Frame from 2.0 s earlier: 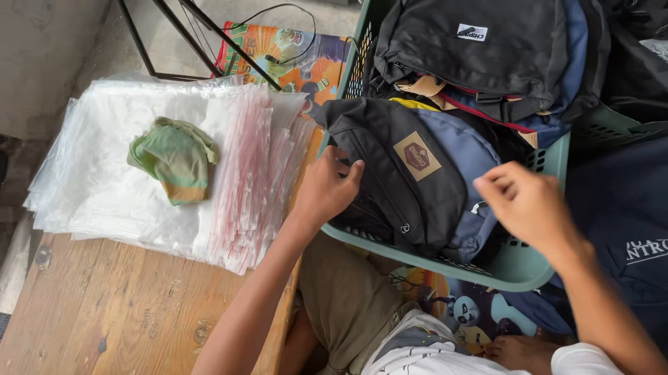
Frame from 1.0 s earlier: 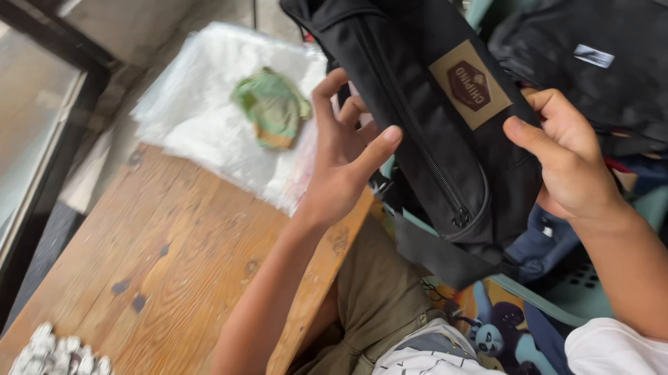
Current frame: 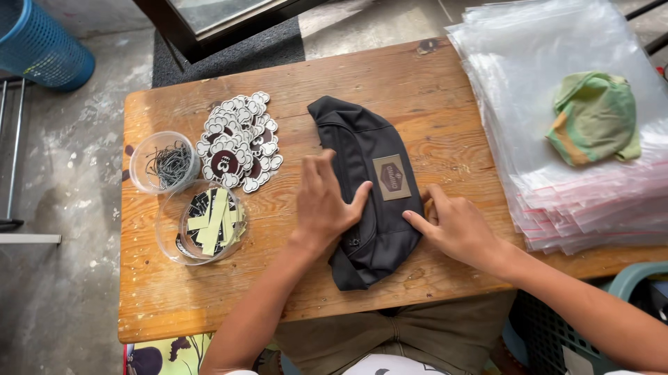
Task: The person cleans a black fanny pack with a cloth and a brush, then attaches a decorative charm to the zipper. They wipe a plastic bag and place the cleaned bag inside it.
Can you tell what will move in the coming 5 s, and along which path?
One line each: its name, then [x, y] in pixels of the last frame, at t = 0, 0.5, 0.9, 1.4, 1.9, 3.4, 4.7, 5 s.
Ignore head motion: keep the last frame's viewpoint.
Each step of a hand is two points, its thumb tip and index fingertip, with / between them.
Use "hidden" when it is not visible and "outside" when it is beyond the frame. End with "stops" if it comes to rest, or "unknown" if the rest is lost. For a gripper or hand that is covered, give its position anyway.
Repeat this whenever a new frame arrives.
black fanny pack with tan patch: [371, 190] [377, 197] [376, 198] [378, 199] [377, 209] [376, 195] [373, 194] [376, 199]
green cloth: [595, 118] [595, 118] [598, 114] [592, 121] [391, 160] [415, 258] [402, 213] [375, 186]
left hand: [366, 185]/[332, 149] [381, 188]/[354, 185] [369, 182]/[353, 190] [370, 162]/[354, 184] [362, 157]/[351, 180] [380, 175]/[351, 185] [349, 173]/[352, 186] [349, 173]/[351, 188]
right hand: [410, 216]/[424, 206] [493, 151]/[510, 145] [577, 109]/[633, 84] [597, 103]/[622, 96] [387, 147]/[377, 123] [388, 261]/[372, 255] [397, 202]/[379, 189] [366, 186]/[357, 165]

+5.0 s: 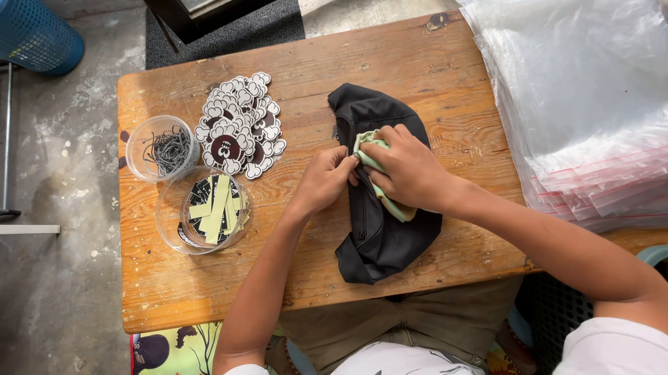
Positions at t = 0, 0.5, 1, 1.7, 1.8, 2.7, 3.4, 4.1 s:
green cloth: [381, 172] [432, 258] [402, 170] [393, 167] [394, 179] [420, 177] [395, 141] [409, 108]
left hand: [354, 159]/[356, 174] [357, 157]/[357, 172] [353, 160]/[365, 150] [364, 160]/[359, 166] [364, 160]/[359, 165] [367, 164]/[362, 169] [371, 170]/[364, 171] [367, 166]/[359, 172]
right hand: [372, 171]/[361, 150] [420, 271]/[394, 269] [391, 165]/[389, 140] [387, 156]/[378, 136] [383, 168]/[371, 153] [410, 171]/[397, 155] [377, 130]/[369, 118] [405, 100]/[398, 109]

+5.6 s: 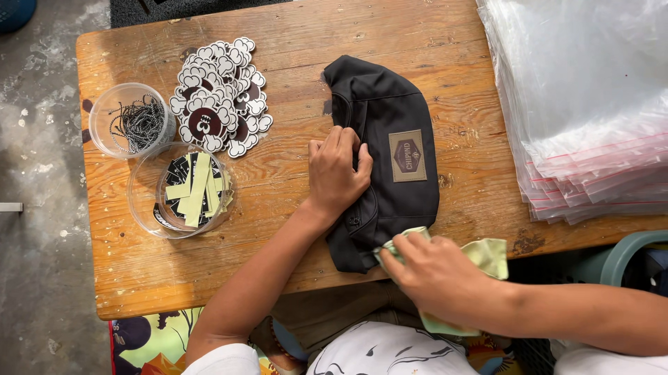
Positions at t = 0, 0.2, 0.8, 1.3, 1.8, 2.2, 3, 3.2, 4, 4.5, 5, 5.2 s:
green cloth: [444, 279] [443, 262] [430, 224] [420, 194] [406, 145] [425, 179] [420, 162] [429, 166] [427, 208] [412, 103] [434, 82] [431, 108]
left hand: [363, 148]/[356, 151] [364, 147]/[357, 150] [364, 147]/[357, 151] [366, 146]/[358, 150] [365, 143]/[361, 148] [364, 143]/[360, 148] [367, 142]/[361, 149] [362, 149]/[362, 149] [353, 158]/[362, 146] [367, 157]/[369, 148] [364, 158]/[364, 148] [372, 157]/[371, 138]
right hand: [409, 270]/[387, 250] [414, 253]/[404, 228] [419, 216]/[398, 194] [410, 191]/[397, 162] [380, 125]/[376, 110] [390, 174]/[372, 167] [390, 160]/[373, 140] [407, 152]/[392, 140] [398, 227]/[377, 227] [403, 91]/[392, 72] [414, 64]/[403, 46] [419, 92]/[410, 81]

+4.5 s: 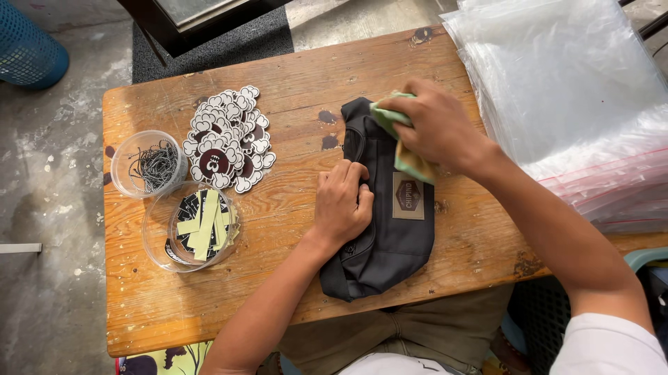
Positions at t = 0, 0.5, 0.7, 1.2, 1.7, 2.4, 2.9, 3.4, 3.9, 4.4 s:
green cloth: [405, 138] [424, 118] [424, 141] [400, 164] [400, 168] [405, 255] [407, 249] [415, 285] [390, 136] [422, 166]
left hand: [366, 189]/[367, 180] [363, 189]/[363, 180] [371, 188]/[368, 171] [366, 188]/[348, 150] [342, 160]/[343, 119] [375, 184]/[361, 135] [373, 180]/[364, 138] [378, 185]/[370, 143] [393, 202]/[375, 154] [386, 197]/[374, 151]
right hand: [396, 128]/[384, 112] [404, 104]/[393, 89] [411, 127]/[403, 118] [376, 160]/[359, 141] [368, 171]/[345, 160] [385, 241]/[357, 214] [399, 237]/[364, 220] [391, 320]/[363, 310] [382, 122]/[360, 104] [411, 152]/[403, 136]

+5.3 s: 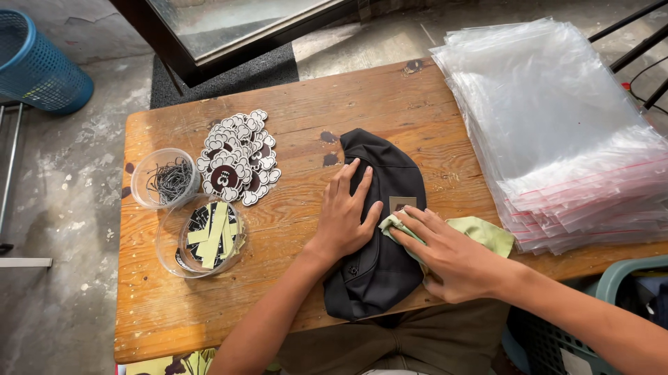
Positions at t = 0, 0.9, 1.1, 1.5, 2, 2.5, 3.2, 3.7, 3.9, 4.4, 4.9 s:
black fanny pack with tan patch: [378, 224] [400, 107] [388, 170] [380, 185] [380, 181] [382, 182] [382, 186] [383, 189] [385, 191] [388, 190] [397, 192]
green cloth: [449, 240] [460, 159] [442, 165] [421, 136] [410, 204] [401, 217] [406, 204] [409, 181] [390, 157] [384, 127] [431, 147]
left hand: [380, 204]/[372, 168] [352, 237]/[339, 136] [376, 213]/[347, 150] [350, 202]/[345, 181] [353, 200]/[350, 193] [357, 198]/[352, 186] [355, 205]/[354, 188] [368, 206]/[343, 154] [369, 211]/[362, 177] [368, 209]/[371, 175] [371, 210]/[377, 177]
right hand: [432, 279]/[393, 230] [464, 100]/[460, 122] [442, 116]/[434, 128] [416, 134]/[412, 97] [388, 217]/[374, 191] [374, 227]/[357, 207] [380, 216]/[368, 205] [383, 187]/[368, 168] [375, 161]/[361, 142] [365, 123]/[352, 106] [416, 149]/[408, 127]

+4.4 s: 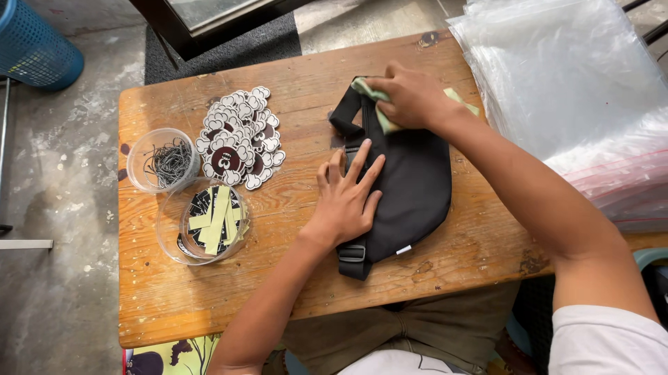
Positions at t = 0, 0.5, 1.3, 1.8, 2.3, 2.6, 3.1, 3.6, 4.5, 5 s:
green cloth: [397, 106] [447, 128] [441, 193] [436, 201] [422, 234] [435, 193] [421, 161] [412, 117] [541, 101] [629, 89]
light blue brush: hidden hidden hidden hidden [561, 152] [561, 152] [561, 152] [561, 152] [561, 152] [531, 125]
left hand: [379, 195]/[383, 158] [382, 196]/[389, 161] [368, 189]/[382, 156] [366, 187]/[380, 154] [366, 188]/[381, 155] [367, 187]/[381, 154] [372, 190]/[370, 151] [374, 190]/[379, 154] [379, 188]/[387, 153] [378, 188]/[386, 152]
right hand: [377, 102]/[363, 83] [430, 131]/[423, 107] [423, 202]/[401, 177] [419, 223]/[393, 193] [403, 259]/[376, 239] [409, 197]/[396, 168] [401, 157]/[391, 139] [376, 115]/[367, 96] unknown

